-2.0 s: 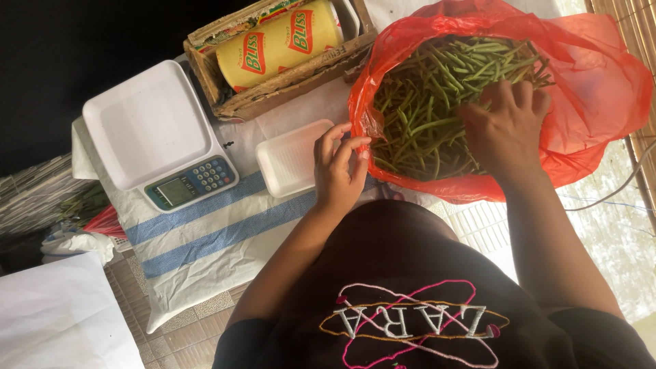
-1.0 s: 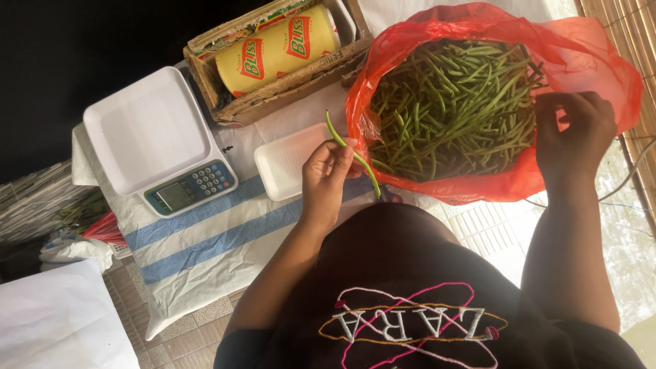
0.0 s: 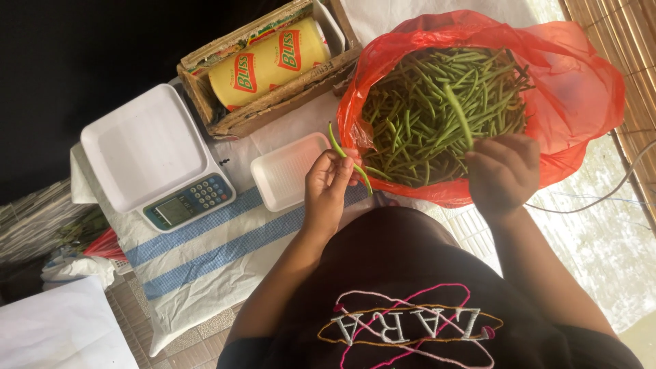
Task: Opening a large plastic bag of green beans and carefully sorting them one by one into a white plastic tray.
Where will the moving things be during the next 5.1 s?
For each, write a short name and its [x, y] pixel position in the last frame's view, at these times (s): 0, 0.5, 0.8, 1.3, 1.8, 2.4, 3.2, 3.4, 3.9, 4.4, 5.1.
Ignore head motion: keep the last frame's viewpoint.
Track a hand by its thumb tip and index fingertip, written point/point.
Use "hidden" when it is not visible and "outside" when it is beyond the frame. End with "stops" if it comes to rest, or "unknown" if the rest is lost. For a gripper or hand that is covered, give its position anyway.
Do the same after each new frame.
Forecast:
bunch of green beans: [348, 160] [379, 164] [372, 163] [382, 162] [345, 168] [332, 175] [355, 168] [350, 170] [357, 170] [365, 168] [368, 171]
single green bean: [462, 121] [407, 153] [393, 170] [394, 173] [349, 170] [337, 176] [361, 173] [356, 174] [362, 173] hidden hidden
single green bean: hidden hidden hidden hidden hidden hidden [469, 100] [473, 105] [452, 120] [410, 135] [371, 167]
left hand: [350, 159]/[357, 158] [381, 162]/[382, 154] [372, 159]/[374, 154] [383, 164]/[383, 145] [343, 162]/[344, 155] [329, 168]/[330, 165] [354, 161]/[356, 156] [347, 161]/[349, 159] [354, 163]/[358, 155] [365, 161]/[369, 154] [369, 165]/[374, 150]
right hand: [474, 149]/[469, 156] [418, 182]/[418, 183] [403, 188]/[411, 183] [396, 186]/[405, 180] [490, 119]/[490, 115] [472, 74]/[464, 75] [491, 104]/[499, 101] [500, 110]/[508, 103] [479, 123]/[485, 117] [433, 152]/[444, 158] [398, 187]/[389, 194]

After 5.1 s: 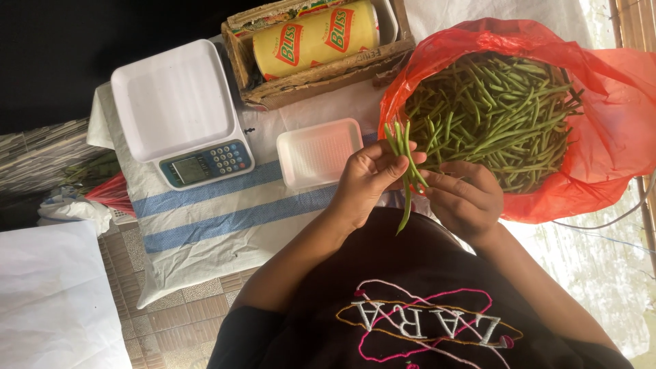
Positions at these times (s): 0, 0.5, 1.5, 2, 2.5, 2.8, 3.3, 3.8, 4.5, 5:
bunch of green beans: [407, 164] [359, 154] [352, 162] [369, 164] [415, 154] [413, 156] [406, 158] [401, 161] [398, 164] [416, 165]
single green bean: hidden hidden hidden [520, 92] [417, 145] [415, 147] hidden hidden hidden hidden
left hand: [412, 158]/[416, 144] [356, 141]/[360, 136] [350, 153]/[354, 147] [369, 155]/[372, 149] [414, 139]/[418, 131] [412, 146]/[418, 135] [410, 157]/[419, 142] [401, 153]/[410, 141] [396, 152]/[405, 143] [415, 154]/[423, 148]
right hand: [434, 186]/[424, 191] [449, 177]/[443, 180] [504, 117]/[497, 127] [568, 121]/[569, 123] [442, 173]/[451, 174] [442, 171]/[445, 174] [434, 178]/[439, 169] [419, 183]/[418, 174] [570, 160]/[566, 163] [467, 189]/[472, 185]

